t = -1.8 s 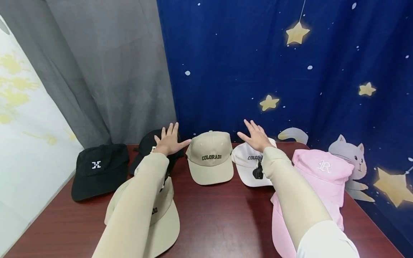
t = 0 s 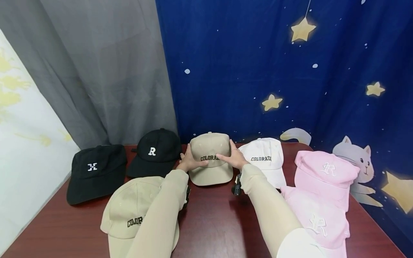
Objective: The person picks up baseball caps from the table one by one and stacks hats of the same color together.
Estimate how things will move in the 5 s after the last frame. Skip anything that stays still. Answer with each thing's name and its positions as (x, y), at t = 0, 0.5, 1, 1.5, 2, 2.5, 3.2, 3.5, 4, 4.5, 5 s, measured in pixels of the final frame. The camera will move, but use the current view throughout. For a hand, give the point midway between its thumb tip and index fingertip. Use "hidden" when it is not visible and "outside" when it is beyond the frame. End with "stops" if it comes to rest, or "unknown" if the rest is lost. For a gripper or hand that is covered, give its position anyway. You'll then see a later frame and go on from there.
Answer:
beige COLORADO cap: (210, 158) (211, 157) (211, 156) (211, 154) (212, 150) (213, 153) (217, 174) (218, 185) (220, 197) (220, 201) (219, 201)
left hand: (193, 152) (195, 152) (196, 149) (195, 147) (195, 143) (196, 145) (199, 163) (200, 174) (200, 187) (200, 192) (199, 192)
right hand: (221, 147) (219, 147) (218, 146) (219, 143) (219, 139) (222, 141) (227, 159) (228, 170) (229, 181) (229, 185) (230, 186)

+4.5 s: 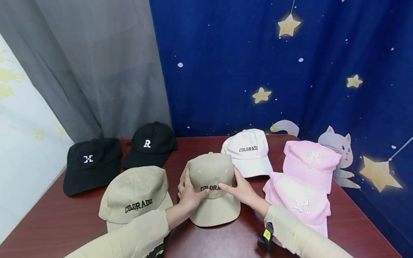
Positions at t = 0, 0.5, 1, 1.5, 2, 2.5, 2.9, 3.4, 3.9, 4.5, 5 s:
left hand: (194, 179) (193, 180) (188, 168) (178, 156) (159, 151) (128, 161) (113, 174) (109, 193) (112, 199) (114, 204) (116, 201)
right hand: (222, 173) (222, 174) (226, 163) (216, 149) (195, 146) (175, 154) (164, 166) (158, 183) (158, 192) (153, 195) (153, 190)

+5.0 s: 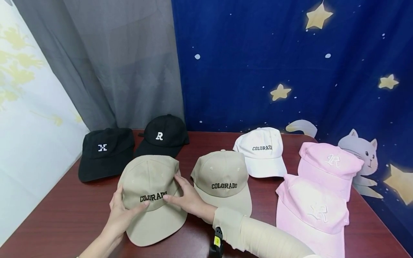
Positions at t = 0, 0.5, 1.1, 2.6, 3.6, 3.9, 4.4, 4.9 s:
beige COLORADO cap: (152, 199) (153, 193) (151, 186) (199, 158) (220, 162) (221, 159) (224, 168) (225, 175)
left hand: (128, 193) (129, 187) (129, 177) (178, 148) (200, 152) (202, 149) (205, 158) (206, 166)
right hand: (165, 185) (166, 181) (168, 174) (214, 150) (236, 155) (238, 153) (240, 162) (239, 169)

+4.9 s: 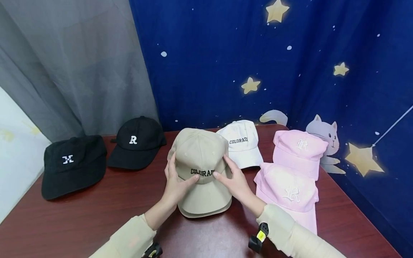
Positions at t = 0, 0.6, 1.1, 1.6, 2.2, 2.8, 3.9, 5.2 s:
left hand: (183, 164) (184, 169) (184, 171) (182, 172) (180, 170) (176, 162) (146, 140) (108, 132)
right hand: (216, 164) (215, 168) (215, 170) (215, 169) (216, 167) (216, 157) (172, 131) (139, 131)

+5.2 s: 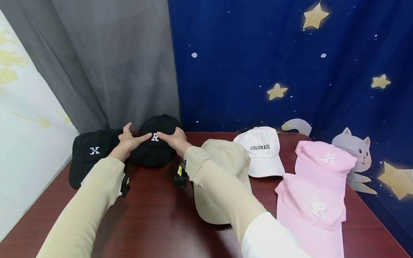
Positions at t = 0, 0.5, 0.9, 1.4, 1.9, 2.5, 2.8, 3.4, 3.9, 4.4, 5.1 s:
black cap with white R: (157, 140) (157, 140) (158, 140) (160, 140) (160, 141) (161, 142) (161, 142) (161, 141) (157, 142) (155, 145) (154, 151)
left hand: (134, 128) (134, 135) (137, 136) (141, 138) (142, 142) (146, 138) (146, 138) (146, 137) (141, 139) (138, 141) (136, 146)
right hand: (163, 129) (166, 139) (166, 144) (167, 143) (171, 143) (171, 142) (170, 141) (170, 139) (168, 140) (166, 141) (166, 148)

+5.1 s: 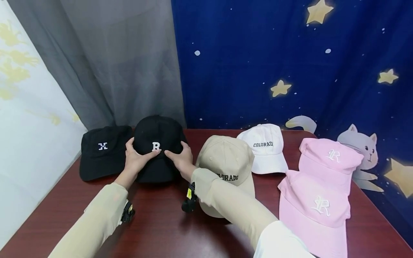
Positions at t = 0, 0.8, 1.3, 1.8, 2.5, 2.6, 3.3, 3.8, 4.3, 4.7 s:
black cap with white R: (158, 148) (153, 166) (157, 176) (158, 178) stops
left hand: (140, 143) (135, 161) (139, 170) (140, 174) (140, 175) (140, 175) (135, 164) (129, 153) (118, 144) (109, 140)
right hand: (170, 145) (166, 165) (170, 173) (171, 175) unknown

